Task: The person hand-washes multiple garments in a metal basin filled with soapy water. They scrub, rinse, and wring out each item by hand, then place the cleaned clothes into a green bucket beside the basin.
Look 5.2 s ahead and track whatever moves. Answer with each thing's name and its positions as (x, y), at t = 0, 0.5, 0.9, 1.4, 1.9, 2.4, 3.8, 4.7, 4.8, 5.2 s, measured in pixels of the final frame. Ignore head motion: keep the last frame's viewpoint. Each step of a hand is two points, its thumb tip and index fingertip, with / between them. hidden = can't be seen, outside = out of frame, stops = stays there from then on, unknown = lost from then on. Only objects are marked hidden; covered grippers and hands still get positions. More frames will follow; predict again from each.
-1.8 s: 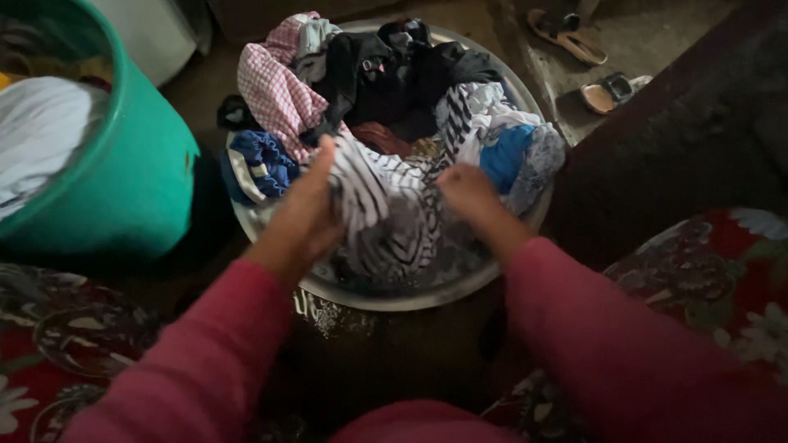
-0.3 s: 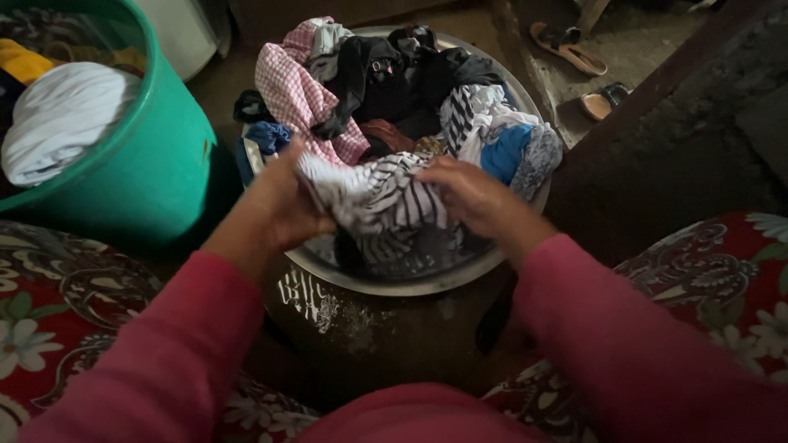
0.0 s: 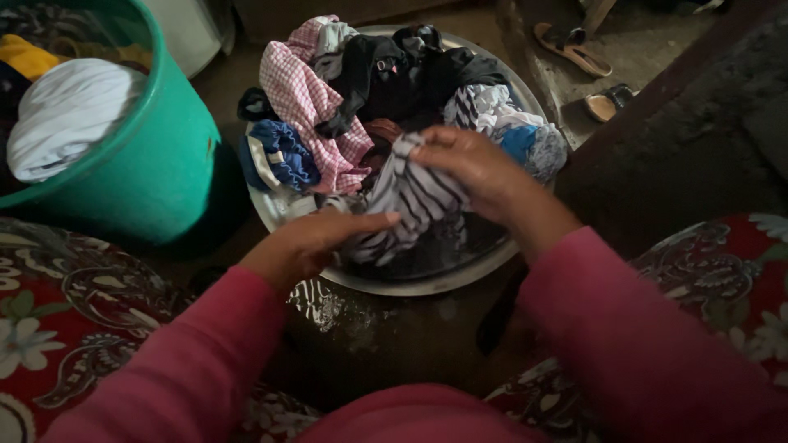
black-and-white striped garment: (406, 203) (400, 181) (392, 236) (385, 235) (373, 199) (387, 193) (396, 179) (385, 151) (376, 158) (418, 228)
left hand: (385, 220)/(382, 237) (314, 162)/(353, 181) (314, 186)/(348, 192) (318, 204)/(340, 195) (331, 127)/(345, 128) (365, 150)/(386, 138) (422, 204)/(416, 198) (361, 131)/(400, 138) (377, 136)/(410, 144) (402, 168)/(407, 170)
right hand: (419, 155)/(412, 156) (432, 115)/(420, 116) (455, 218)/(452, 218) (465, 184)/(454, 196) (410, 195)/(426, 166) (383, 111)/(385, 132) (374, 122)/(370, 104) (356, 147)/(367, 147) (343, 146)/(371, 159) (417, 128)/(424, 144)

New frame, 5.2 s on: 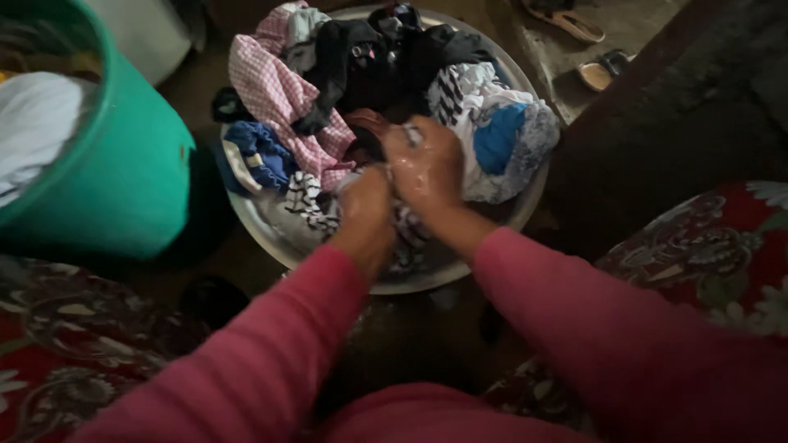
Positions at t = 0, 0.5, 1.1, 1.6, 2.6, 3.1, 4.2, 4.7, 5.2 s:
black-and-white striped garment: (401, 229) (390, 200) (375, 191) (354, 138) (349, 225) (381, 240) (351, 199) (382, 211) (377, 227)
left hand: (381, 166)/(387, 168) (346, 153)/(368, 171) (298, 115)/(381, 167) outside (348, 247)/(334, 246) (382, 211)/(381, 215) (378, 179)/(398, 184) (387, 208)/(380, 177) (371, 134)/(362, 144)
right hand: (390, 126)/(400, 142) (445, 139)/(462, 167) (428, 218)/(428, 218) (442, 193)/(445, 180) (378, 263)/(380, 212) (412, 276)/(418, 261) (385, 135)/(394, 144) (384, 152)/(407, 160) (376, 175)/(367, 166)

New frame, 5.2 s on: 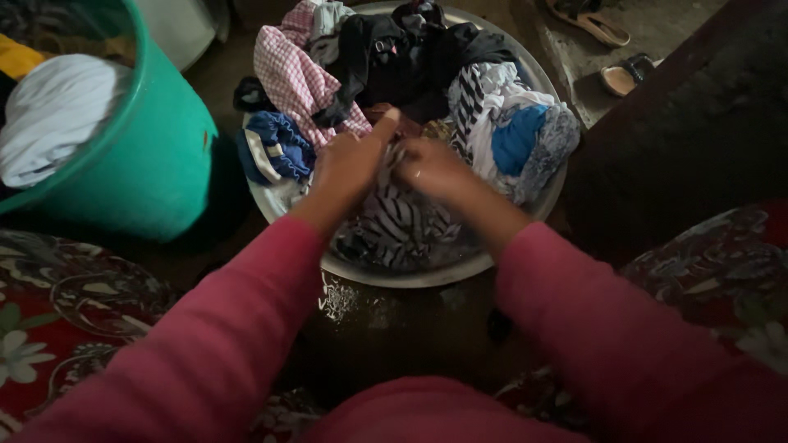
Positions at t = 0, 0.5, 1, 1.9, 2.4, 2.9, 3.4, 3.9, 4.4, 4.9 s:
black-and-white striped garment: (394, 219) (377, 190) (396, 151) (380, 124) (406, 203) (341, 190) (394, 195) (356, 201) (345, 214) (352, 235)
left hand: (393, 123)/(382, 133) (418, 208)/(400, 230) (383, 82)/(405, 109) (348, 109)/(399, 120) (399, 148)/(413, 158) (399, 140)/(414, 148) (392, 129)/(409, 141) (376, 238)/(374, 236) (385, 266)/(382, 267) (397, 283)/(393, 284)
right hand: (395, 165)/(386, 156) (388, 96)/(375, 62) (420, 218)/(417, 207) (342, 109)/(376, 137) (413, 122)/(421, 136) (398, 112)/(407, 140) (402, 107)/(414, 128) (388, 234)/(380, 193) (386, 238)/(374, 184) (400, 262)/(397, 252)

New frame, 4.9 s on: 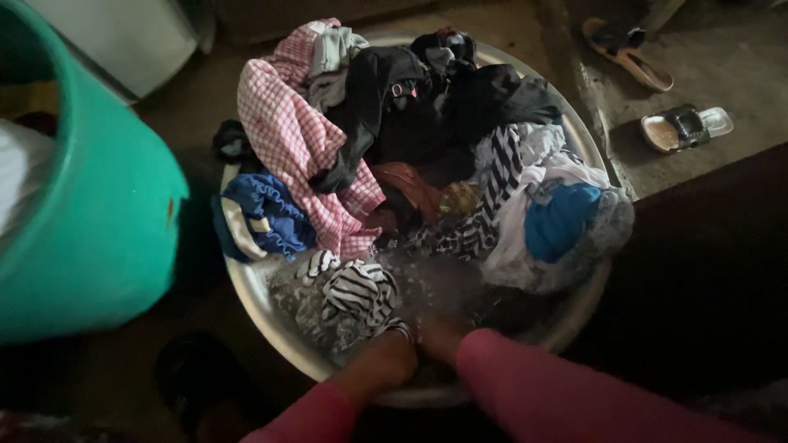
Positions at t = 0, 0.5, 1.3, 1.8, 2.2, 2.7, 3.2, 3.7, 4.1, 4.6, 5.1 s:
black-and-white striped garment: (357, 299) (349, 297) (394, 315) (396, 259) (437, 362) (446, 300) (442, 331) (432, 333) (427, 239) (405, 313) (443, 316)
left hand: (407, 363)/(403, 362) (407, 351)/(406, 344) (266, 236)/(338, 239) (381, 243)/(435, 242) (424, 254)/(448, 255) (429, 226)/(464, 256) (406, 272)/(418, 241) (450, 257)/(436, 281) (407, 110)/(448, 160) (400, 262)/(453, 270) (444, 262)/(459, 285)
right hand: (411, 335)/(408, 319) (419, 335)/(401, 277) (525, 236)/(496, 241) (341, 278)/(367, 292) (432, 225)/(449, 263) (488, 241)/(522, 225) (473, 209)/(470, 212) (464, 303)/(438, 257) (468, 306)/(460, 303) (344, 382)/(371, 348) (470, 261)/(500, 255)

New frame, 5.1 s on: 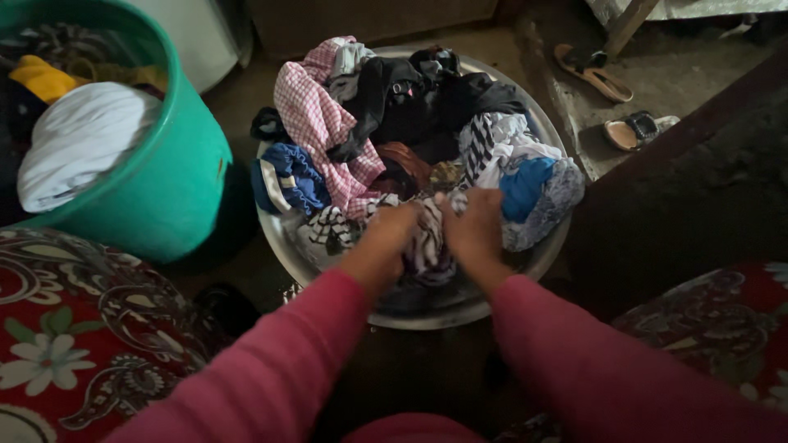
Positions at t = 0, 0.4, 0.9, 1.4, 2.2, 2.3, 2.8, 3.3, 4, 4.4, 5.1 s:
black-and-white striped garment: (424, 240) (426, 266) (433, 196) (463, 195) (387, 226) (385, 232) (346, 233) (349, 235) (404, 267) (371, 253) (364, 263)
left hand: (423, 197)/(435, 218) (408, 181)/(418, 192) (408, 236)/(404, 231) (367, 229)/(338, 205) (331, 140)/(324, 141) (327, 159)/(319, 155) (426, 208)/(418, 200) (429, 240)/(414, 213) (390, 242)/(388, 241) (401, 292)/(396, 295) (406, 293)/(404, 288)
right hand: (443, 199)/(465, 195) (407, 227)/(409, 216) (468, 92)/(464, 122) (618, 59)/(604, 76) (413, 261)/(430, 235) (406, 229)/(434, 196) (406, 168)/(404, 179) (421, 182)/(429, 202) (420, 254)/(416, 237) (407, 278)/(401, 245) (417, 287)/(419, 268)

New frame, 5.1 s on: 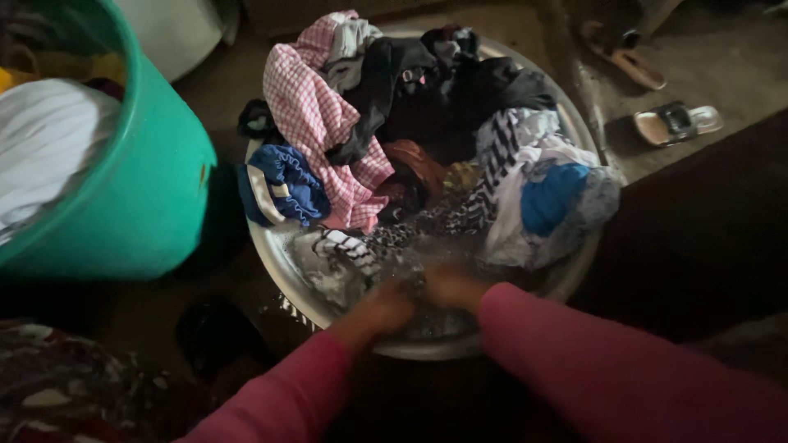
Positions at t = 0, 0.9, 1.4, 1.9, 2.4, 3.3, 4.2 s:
black-and-white striped garment: (363, 265) (516, 225) (552, 266) (422, 229) (446, 235) (432, 284) (435, 259)
left hand: (410, 300)/(408, 293) (439, 204)/(428, 175) (572, 310)/(585, 249) (349, 171)/(381, 153) (359, 240)/(417, 237) (488, 195)/(500, 230) (472, 216)/(454, 219)
right hand: (423, 294)/(425, 272) (700, 135)/(682, 129) (505, 227)/(460, 229) (502, 217)/(448, 220) (526, 203)/(472, 198) (409, 323)/(435, 312) (381, 351)/(361, 331)

